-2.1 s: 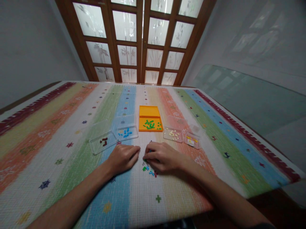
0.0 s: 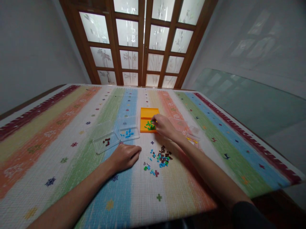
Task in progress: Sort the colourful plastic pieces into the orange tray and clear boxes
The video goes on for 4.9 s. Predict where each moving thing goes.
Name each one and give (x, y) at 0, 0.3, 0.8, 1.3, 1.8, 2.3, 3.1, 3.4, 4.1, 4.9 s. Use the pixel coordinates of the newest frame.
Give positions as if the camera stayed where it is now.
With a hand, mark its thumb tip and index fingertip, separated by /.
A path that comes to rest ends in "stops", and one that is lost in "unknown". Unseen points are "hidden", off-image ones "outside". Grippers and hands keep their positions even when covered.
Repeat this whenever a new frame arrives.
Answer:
left hand: (138, 153)/(140, 154) (138, 153)/(140, 154) (138, 152)/(140, 154) (138, 153)/(140, 154) (140, 152)/(143, 152) (156, 158)/(154, 150) (146, 148)/(150, 149) (142, 152)/(148, 148) (144, 158)/(149, 150) (149, 155)/(154, 151)
right hand: (154, 122)/(151, 123) (155, 124)/(151, 126) (157, 119)/(153, 121) (164, 138)/(160, 139) (169, 144)/(164, 141) (168, 145)/(164, 144) (169, 145)/(168, 148) (169, 146)/(168, 149) stops

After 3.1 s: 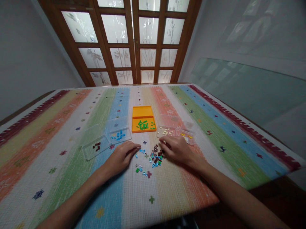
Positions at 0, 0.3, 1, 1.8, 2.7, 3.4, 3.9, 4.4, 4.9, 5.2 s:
blue plastic pieces: (142, 151) (142, 151) (143, 151) (143, 152) hidden hidden (116, 133) (116, 134) hidden hidden
left hand: (137, 150)/(142, 149) (134, 154)/(140, 149) (136, 160)/(142, 151) (141, 156)/(146, 151) (139, 155)/(148, 152) (140, 158)/(145, 159) (116, 132)/(120, 130) (113, 134)/(120, 129) (132, 147)/(141, 140) (142, 156)/(149, 152)
right hand: (162, 143)/(161, 147) (162, 144)/(162, 147) (162, 145)/(162, 148) (162, 145)/(163, 149) (162, 146)/(163, 151) (162, 147)/(163, 151) (162, 148)/(164, 153) (162, 148)/(163, 153) (162, 148)/(164, 153) (162, 146)/(164, 150)

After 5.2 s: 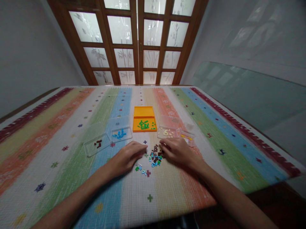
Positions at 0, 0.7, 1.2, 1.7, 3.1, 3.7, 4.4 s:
brown plastic pieces: (156, 149) (151, 151) (148, 152) (144, 151) hidden (119, 138) (97, 140)
left hand: (142, 155)/(149, 151) (143, 154)/(166, 148) (145, 153)/(153, 154) (141, 155)/(149, 147) (137, 156)/(145, 161) (119, 140)/(122, 139) (98, 138)/(101, 138)

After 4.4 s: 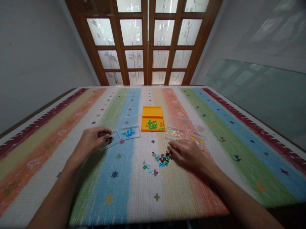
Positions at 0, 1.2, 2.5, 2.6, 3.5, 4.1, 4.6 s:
left hand: (109, 135)/(112, 135) (112, 131)/(114, 131) (149, 172)/(158, 178) (149, 171)/(159, 179) (154, 173)/(156, 179) (156, 175)/(161, 178) (160, 178)/(160, 179)

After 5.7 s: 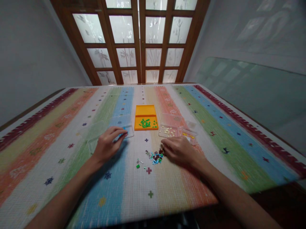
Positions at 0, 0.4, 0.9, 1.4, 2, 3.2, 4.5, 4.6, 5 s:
blue plastic pieces: (125, 133) (117, 132) hidden hidden hidden hidden hidden hidden hidden
brown plastic pieces: (148, 153) (148, 153) (148, 153) (148, 154) (148, 154) hidden (102, 137) (102, 137) hidden
left hand: (125, 135)/(128, 134) (118, 130)/(120, 129) (121, 132)/(126, 128) (150, 158)/(154, 154) (150, 159)/(154, 155) (145, 156)/(151, 161) (100, 137)/(105, 137) (100, 138)/(105, 137) (116, 140)/(120, 137)

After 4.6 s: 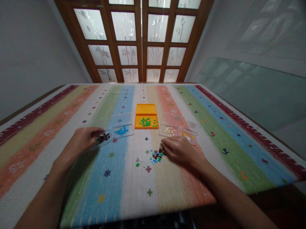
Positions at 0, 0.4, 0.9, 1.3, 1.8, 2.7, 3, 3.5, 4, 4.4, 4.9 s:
small brown plastic pieces: (139, 160) (139, 160) (140, 160) (140, 160) (108, 133) (100, 131) hidden hidden hidden hidden hidden
brown plastic pieces: hidden hidden hidden hidden (156, 156) (156, 156) (156, 156) (156, 155) (152, 155) (145, 156) (144, 156)
left hand: (100, 135)/(105, 135) (116, 137)/(120, 135) (138, 160)/(144, 165) (139, 159)/(144, 163) (108, 133)/(108, 135) (101, 131)/(100, 134) (119, 133)/(119, 130) (151, 165)/(157, 159) (152, 166)/(155, 163) (147, 161)/(150, 158) (151, 170)/(151, 154)

